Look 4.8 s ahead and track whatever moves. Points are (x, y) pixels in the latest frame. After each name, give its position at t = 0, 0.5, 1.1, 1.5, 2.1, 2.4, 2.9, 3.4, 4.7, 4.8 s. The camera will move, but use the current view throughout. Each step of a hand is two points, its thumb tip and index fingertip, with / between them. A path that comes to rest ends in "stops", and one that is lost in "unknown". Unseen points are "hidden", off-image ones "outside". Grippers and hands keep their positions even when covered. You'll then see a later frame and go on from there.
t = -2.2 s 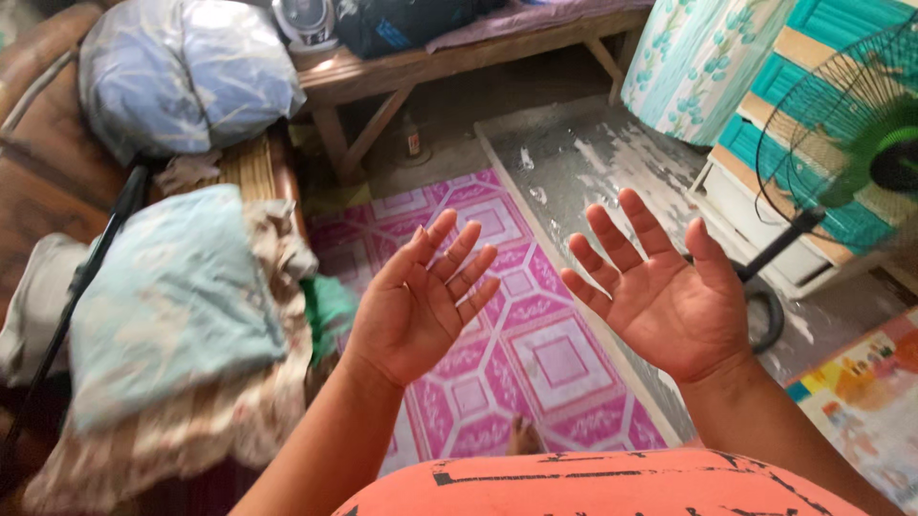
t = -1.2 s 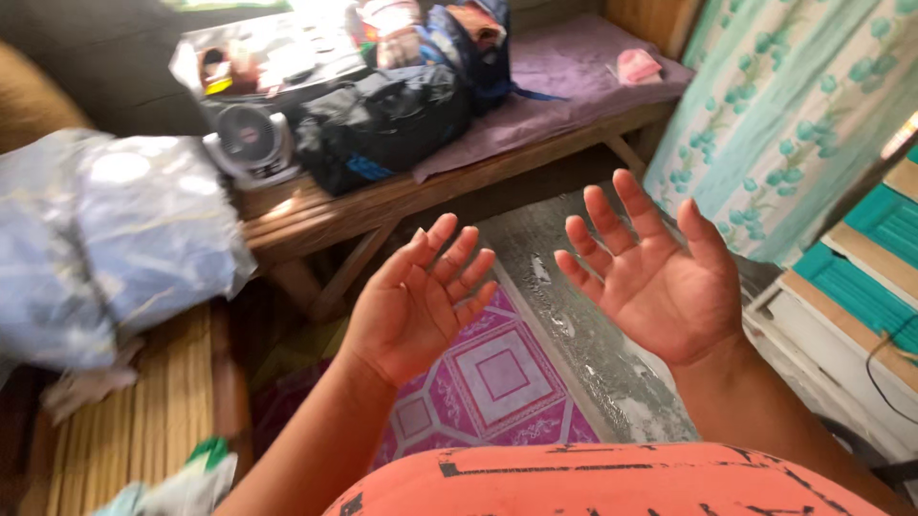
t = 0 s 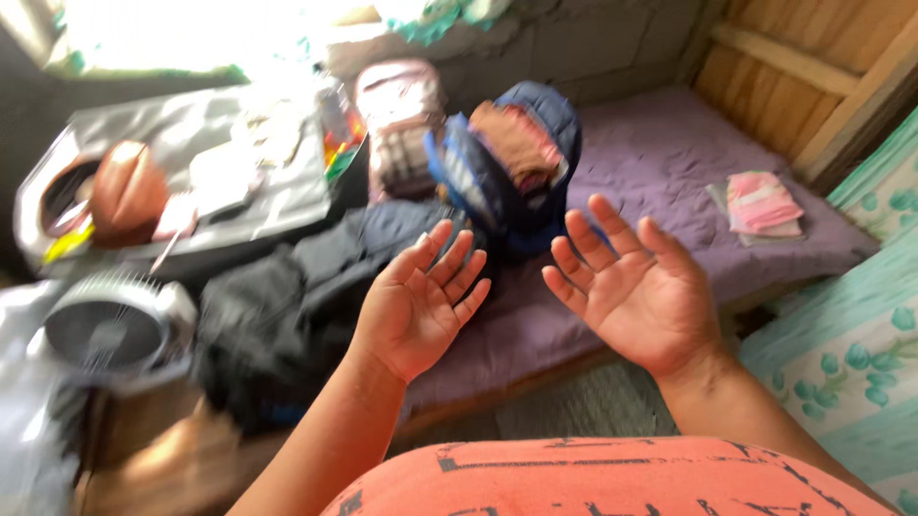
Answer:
navy blue backpack: (509, 169) (509, 169) (509, 169) (476, 187) (499, 177) (507, 188) (436, 317) outside hidden hidden
brown folded garment: (509, 143) (509, 143) (509, 143) (509, 143) (483, 181) (497, 209) (429, 326) hidden hidden hidden
orchid pink shirt: hidden (464, 182) (464, 182) (464, 182) (448, 207) (457, 247) (383, 381) outside hidden hidden
salmon pink shirt: (542, 136) (542, 136) (542, 136) (542, 136) (512, 151) (527, 169) (474, 283) hidden hidden hidden
left hand: (427, 242)/(452, 225) (448, 230)/(467, 226) (439, 215)/(411, 235) (415, 247)/(406, 259) (401, 253)/(408, 272) (413, 328)/(416, 327) (352, 449)/(358, 438) outside unknown
right hand: (652, 219)/(603, 199) (618, 205)/(592, 199) (525, 213)/(522, 185) (509, 235)/(491, 199) (526, 188)/(501, 173) (533, 221)/(509, 208) (463, 290)/(435, 277) (351, 458)/(296, 457) unknown

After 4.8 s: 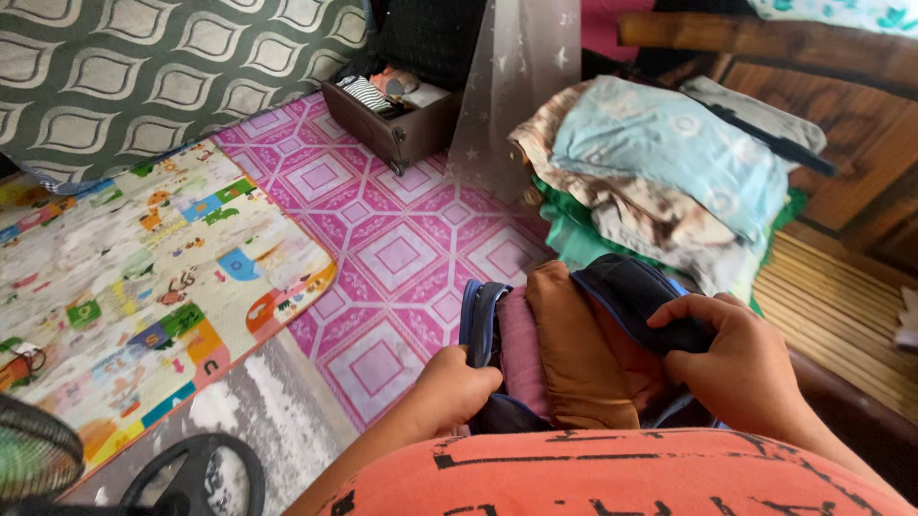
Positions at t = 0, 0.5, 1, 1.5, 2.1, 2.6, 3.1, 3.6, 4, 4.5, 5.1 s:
navy blue backpack: (588, 351) (481, 252) (436, 155) (395, 132) (355, 91) (341, 73) (332, 67) (320, 60) (325, 63) (326, 59) (300, 52)
brown folded garment: (577, 348) (445, 226) (411, 125) (373, 101) (323, 57) (310, 38) (306, 34) (295, 26) (308, 26) (311, 28) (290, 22)
orchid pink shirt: (521, 348) (402, 230) (378, 142) (346, 117) (298, 63) (288, 45) (284, 40) (275, 23) (289, 18) (294, 19) (274, 11)
salmon pink shirt: (634, 358) (467, 207) (430, 94) (389, 73) (323, 31) (309, 10) (308, 5) (292, 1) (304, 1) (308, 4) outside
left hand: (494, 376)/(488, 377) (398, 276)/(400, 280) (379, 188)/(377, 195) (347, 161)/(347, 171) (303, 108)/(307, 114) (293, 88)/(296, 94) (289, 82)/(293, 90) (281, 66)/(285, 72) (288, 62)/(294, 67) (292, 58)/(298, 62) (272, 44)/(278, 47)
right hand: (671, 360)/(663, 324) (543, 240)/(535, 211) (482, 130)/(474, 111) (441, 110)/(433, 94) (387, 76)/(384, 61) (370, 59)/(363, 45) (360, 51)/(355, 39) (337, 42)/(337, 33) (341, 41)/(344, 34) (341, 44)/(343, 34) (310, 28)/(313, 22)

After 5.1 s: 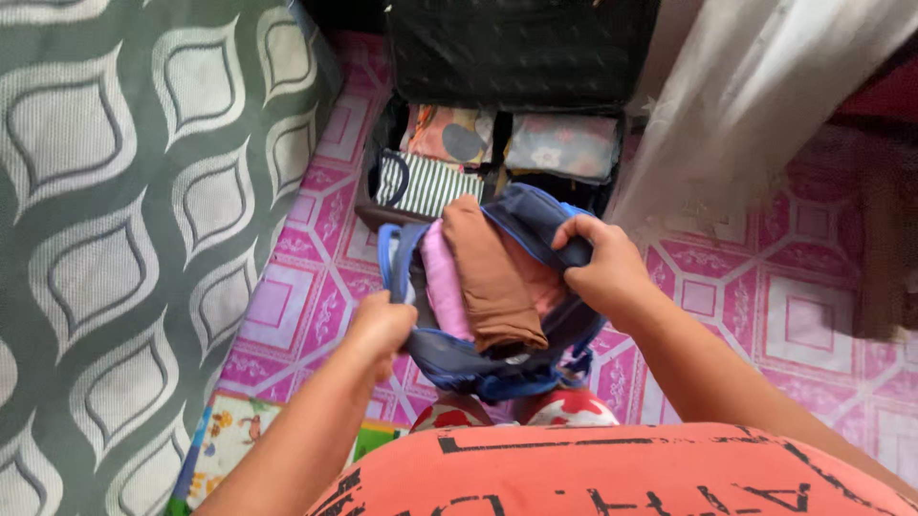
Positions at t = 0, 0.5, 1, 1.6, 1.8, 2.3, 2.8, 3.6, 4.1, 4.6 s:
navy blue backpack: (491, 294) (388, 263) (348, 283) (355, 298) (351, 304) (359, 298) (345, 292) stops
brown folded garment: (491, 275) (389, 243) (355, 269) (358, 300) (356, 304) (366, 299) (350, 242) (421, 221) (440, 224) (506, 202)
orchid pink shirt: (443, 280) (350, 259) (325, 276) (327, 292) (334, 275) stops
salmon pink shirt: (536, 280) (412, 253) (383, 287) (372, 300) stops
left hand: (412, 314)/(420, 307) (311, 279)/(318, 271) (269, 296)/(277, 278) (316, 295)/(290, 281) (343, 307)/(316, 287) (368, 295)/(347, 295) (369, 264)/(350, 243) (406, 206)/(422, 194) (428, 196)/(450, 199) (471, 178)/(494, 180)
right hand: (578, 272)/(565, 247) (453, 239)/(442, 214) (399, 264)/(394, 248) (392, 298)/(393, 275) (391, 301)/(392, 276) (392, 298)/(399, 273) (386, 252)/(384, 251) (429, 199)/(413, 201) (456, 182)/(437, 175) (547, 205)/(536, 202)

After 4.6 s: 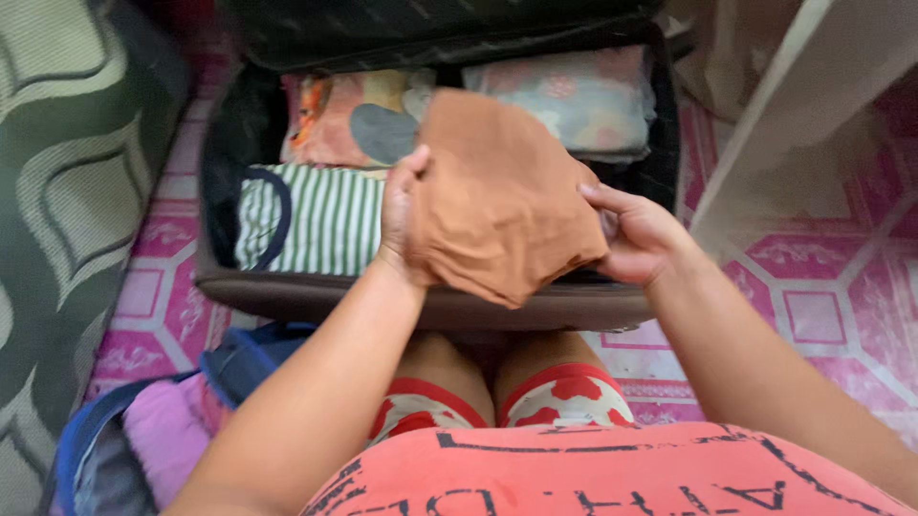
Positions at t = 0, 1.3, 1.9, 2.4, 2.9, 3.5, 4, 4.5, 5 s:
brown folded garment: (499, 198) (553, 215) stops
orchid pink shirt: (169, 434) (169, 434) (149, 424) (162, 450) (120, 407) (220, 331) (304, 282) (320, 177) (326, 222)
left hand: (421, 165)/(468, 159) (316, 313)/(318, 292) (224, 432)/(145, 419) (190, 433)/(120, 444) (53, 409)/(159, 386) (141, 364)/(159, 314) (193, 304)/(175, 265) (237, 173)/(200, 137) (345, 285)/(319, 204)
right hand: (583, 187)/(554, 185) (437, 253)/(428, 244) (206, 455)/(184, 439) (183, 449)/(195, 435) (129, 379)/(120, 382) (315, 269)/(301, 261) (431, 234)/(431, 199) (406, 180)/(433, 147) (382, 293)/(359, 206)

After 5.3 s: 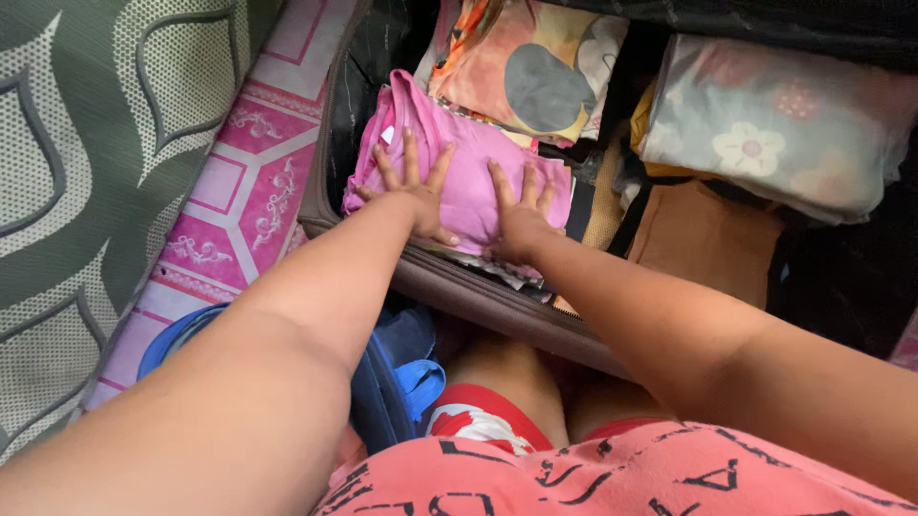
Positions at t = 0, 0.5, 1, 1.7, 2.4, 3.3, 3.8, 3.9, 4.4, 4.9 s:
orchid pink shirt: (462, 175) (472, 191) (491, 354) stops
salmon pink shirt: (350, 451) (350, 451) (350, 451) (368, 373) (255, 431) (509, 339) (663, 397) (679, 393) (585, 334) (534, 213)
left hand: (456, 250)/(448, 149) (452, 199)/(438, 164) (275, 301)/(274, 298) (374, 344)/(345, 338) (221, 397)/(255, 345) (450, 294)/(453, 235) (450, 333)/(561, 327) (482, 349)/(591, 341) (451, 296)/(490, 265) (439, 181)/(444, 191)
right hand: (482, 262)/(491, 165) (509, 240)/(518, 189) (525, 280)/(527, 254) (469, 379)/(455, 356) (466, 371)/(449, 354) (565, 320)/(513, 311) (769, 316)/(662, 258) (790, 320)/(673, 256) (794, 307)/(696, 250) (657, 209)/(642, 186)

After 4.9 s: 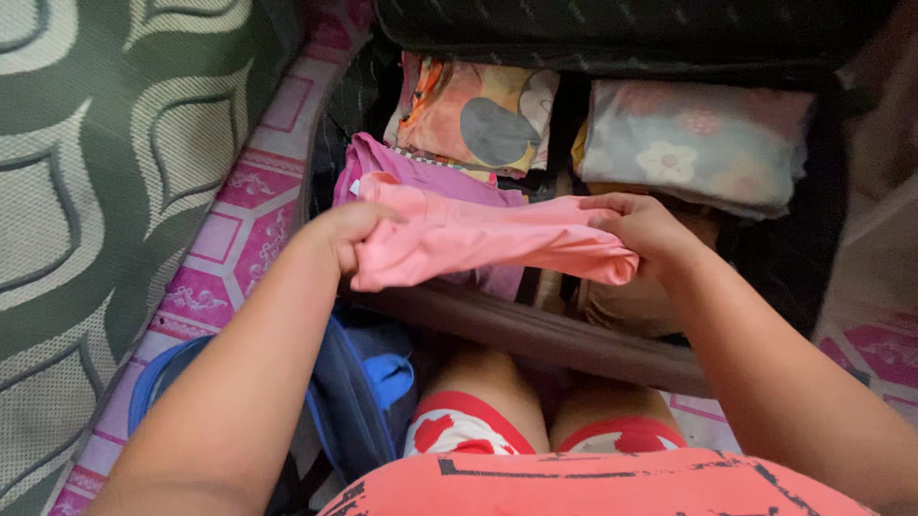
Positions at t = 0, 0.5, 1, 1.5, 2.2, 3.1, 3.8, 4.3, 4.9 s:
salmon pink shirt: (488, 236) (450, 107) (469, 103) (460, 95) (464, 132) stops
light gray garment with dark stripe: (291, 421) (291, 421) (291, 421) (291, 421) (291, 421) (291, 421) (301, 367) outside (479, 433)
left hand: (403, 218)/(410, 227) (385, 116)/(382, 108) (393, 99)/(379, 83) (449, 141)/(436, 110) (438, 138)/(453, 137) (238, 301)/(247, 303) (326, 368)/(291, 371) (153, 402)/(297, 358) (407, 348)/(480, 338)
right hand: (593, 221)/(579, 204) (551, 136)/(540, 96) (532, 134)/(539, 84) (497, 147)/(503, 99) (532, 162)/(519, 151) (506, 318)/(488, 286) (373, 429)/(360, 402) (337, 400)/(333, 381) (485, 355)/(440, 333)

